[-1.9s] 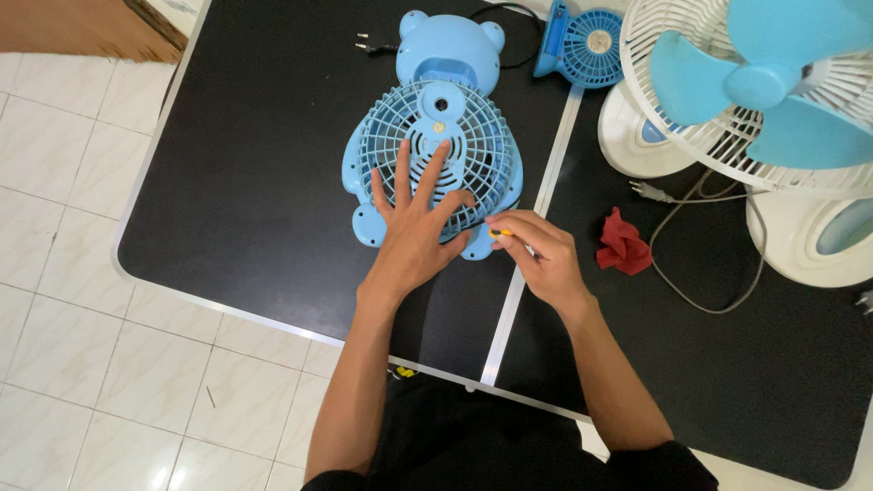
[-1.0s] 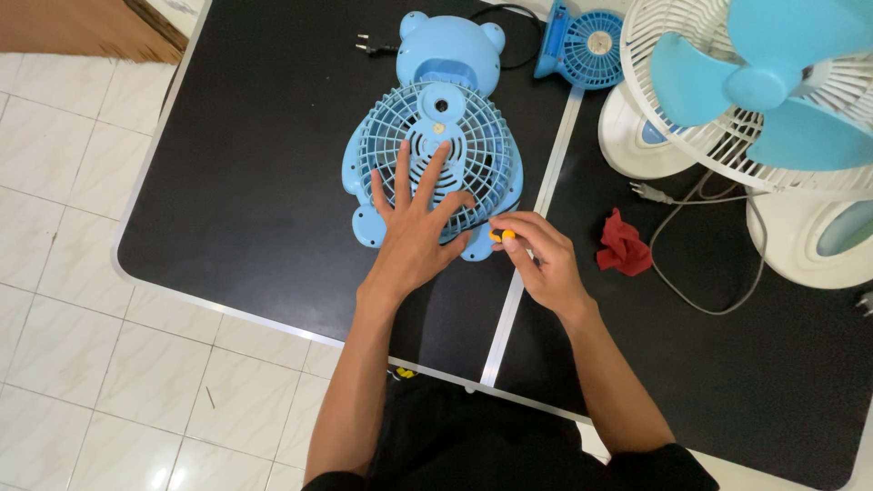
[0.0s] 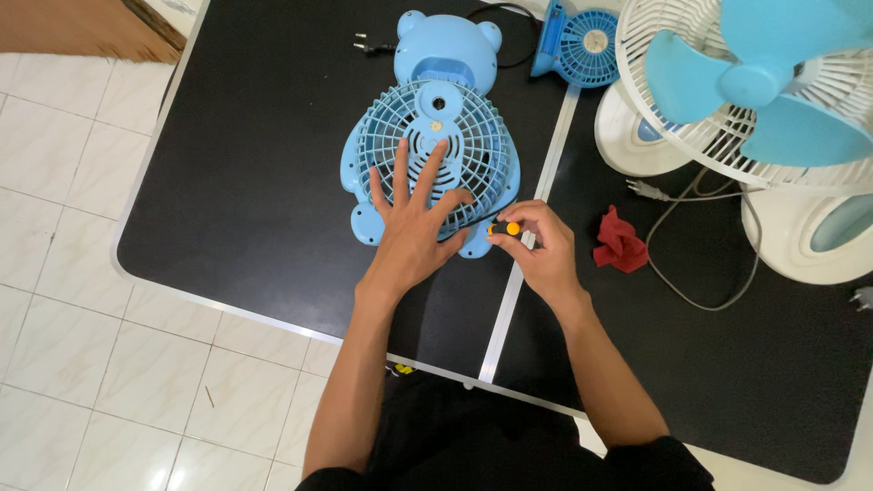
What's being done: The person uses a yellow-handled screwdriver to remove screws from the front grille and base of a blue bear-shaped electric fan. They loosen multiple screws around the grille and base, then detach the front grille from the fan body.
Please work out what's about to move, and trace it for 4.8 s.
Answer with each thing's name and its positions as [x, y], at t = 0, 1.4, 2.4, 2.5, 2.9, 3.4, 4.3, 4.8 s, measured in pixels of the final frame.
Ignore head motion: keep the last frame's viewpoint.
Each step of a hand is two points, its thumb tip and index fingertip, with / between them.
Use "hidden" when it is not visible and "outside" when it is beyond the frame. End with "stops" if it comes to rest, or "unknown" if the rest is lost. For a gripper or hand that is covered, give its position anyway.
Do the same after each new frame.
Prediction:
yellow and black screwdriver: [502, 229] [535, 221] [541, 230] [528, 220] [509, 208] [503, 209] [502, 209] [496, 213]
left hand: [468, 236]/[467, 211] [434, 242]/[454, 179] [454, 239]/[468, 175] stops
right hand: [490, 237]/[506, 217] [518, 190]/[519, 197] [544, 204]/[546, 196] [548, 202]/[551, 192] [514, 204]/[523, 188] [502, 206]/[508, 189] [502, 206]/[508, 189] [492, 214]/[496, 195]

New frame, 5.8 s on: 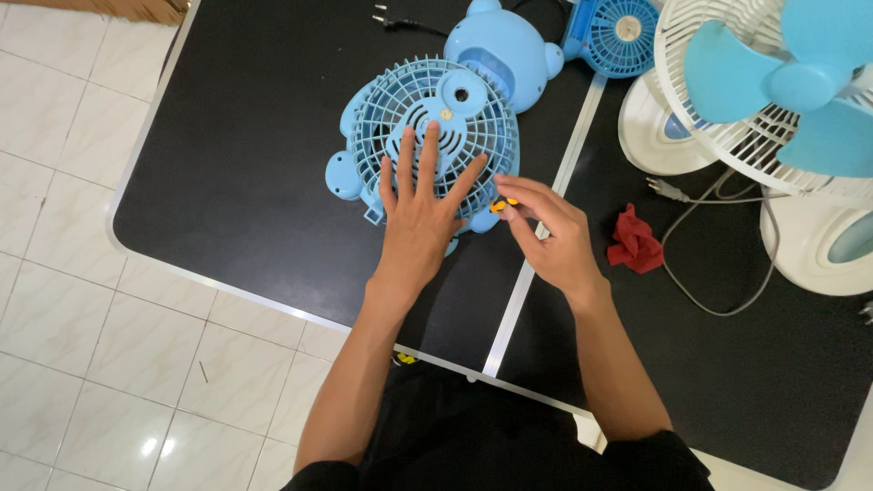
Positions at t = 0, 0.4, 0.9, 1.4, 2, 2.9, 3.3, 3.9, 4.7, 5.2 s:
right hand: [505, 211]/[499, 189] [511, 208]/[510, 197] [515, 206]/[517, 196] [508, 209]/[506, 195] stops

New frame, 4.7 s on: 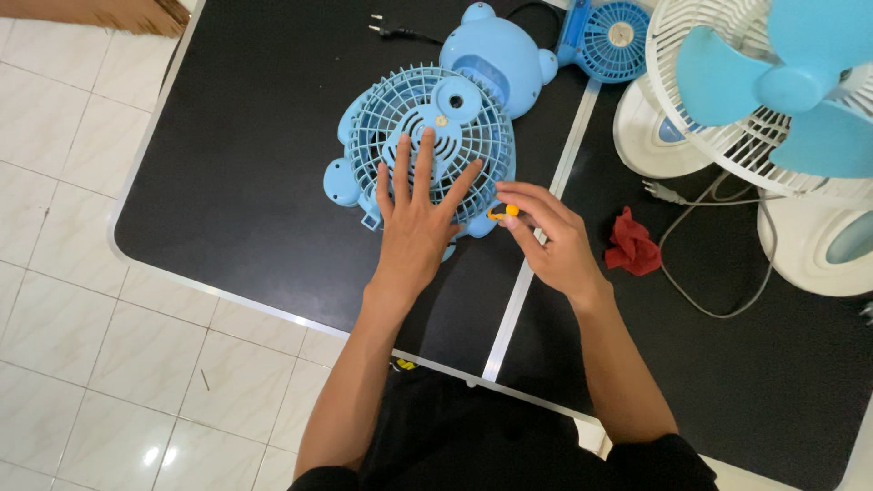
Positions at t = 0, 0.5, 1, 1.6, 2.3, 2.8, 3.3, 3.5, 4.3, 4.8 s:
left hand: [461, 230]/[481, 164] [460, 229]/[489, 166] [475, 262]/[485, 247] [454, 200]/[442, 148] [464, 203]/[462, 155] stops

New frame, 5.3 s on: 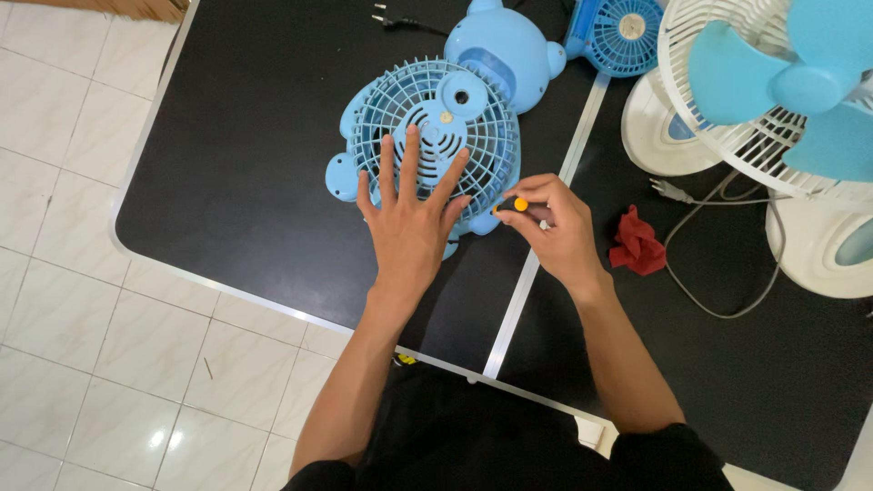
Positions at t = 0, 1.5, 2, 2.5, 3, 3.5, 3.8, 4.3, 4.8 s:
yellow and black screwdriver: [509, 207] [533, 228] [526, 217] [527, 218] [525, 216] [527, 221] [524, 219] [523, 218] [538, 224]
left hand: [468, 200]/[467, 155] [469, 209]/[470, 161] [470, 207]/[475, 163] [468, 208]/[476, 163] [467, 207]/[475, 163] [470, 206]/[475, 162] [468, 206]/[471, 168] [491, 247]/[490, 234] [476, 219]/[481, 229]
right hand: [500, 212]/[517, 195] [529, 197]/[522, 195] [498, 198]/[498, 199] [497, 198]/[497, 199] [495, 196]/[495, 202] [493, 203]/[495, 211] [492, 201]/[494, 213] [493, 201]/[494, 212] [533, 189]/[528, 174]

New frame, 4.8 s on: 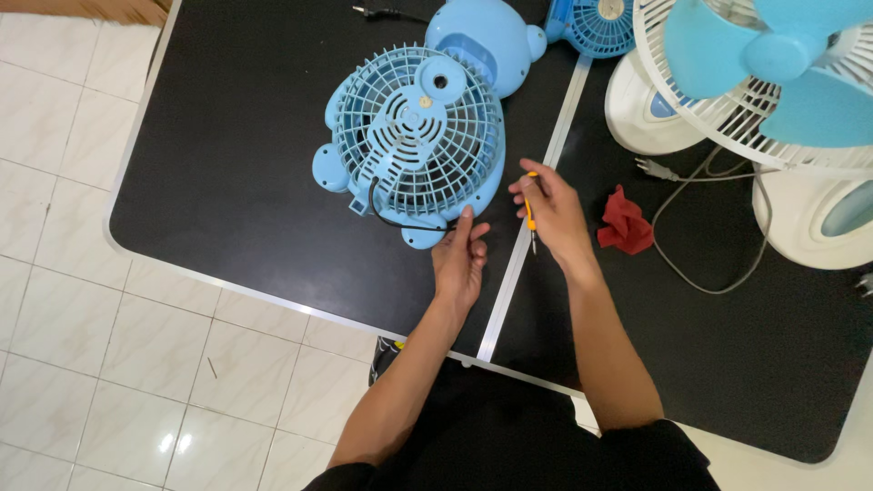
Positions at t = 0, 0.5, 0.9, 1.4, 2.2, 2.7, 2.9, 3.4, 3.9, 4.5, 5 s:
yellow and black screwdriver: [531, 214] [521, 183] [504, 187] [494, 188] [488, 192] [489, 185] [492, 187] [482, 188] stops
right hand: [524, 180]/[519, 164] [527, 180]/[534, 156] [507, 186]/[508, 165] [494, 192]/[494, 163] [494, 188]/[485, 169] [496, 192]/[489, 169] [495, 191]/[496, 176] [484, 196]/[478, 173] [487, 194]/[475, 175] [490, 194]/[479, 168] [480, 193]/[478, 172]

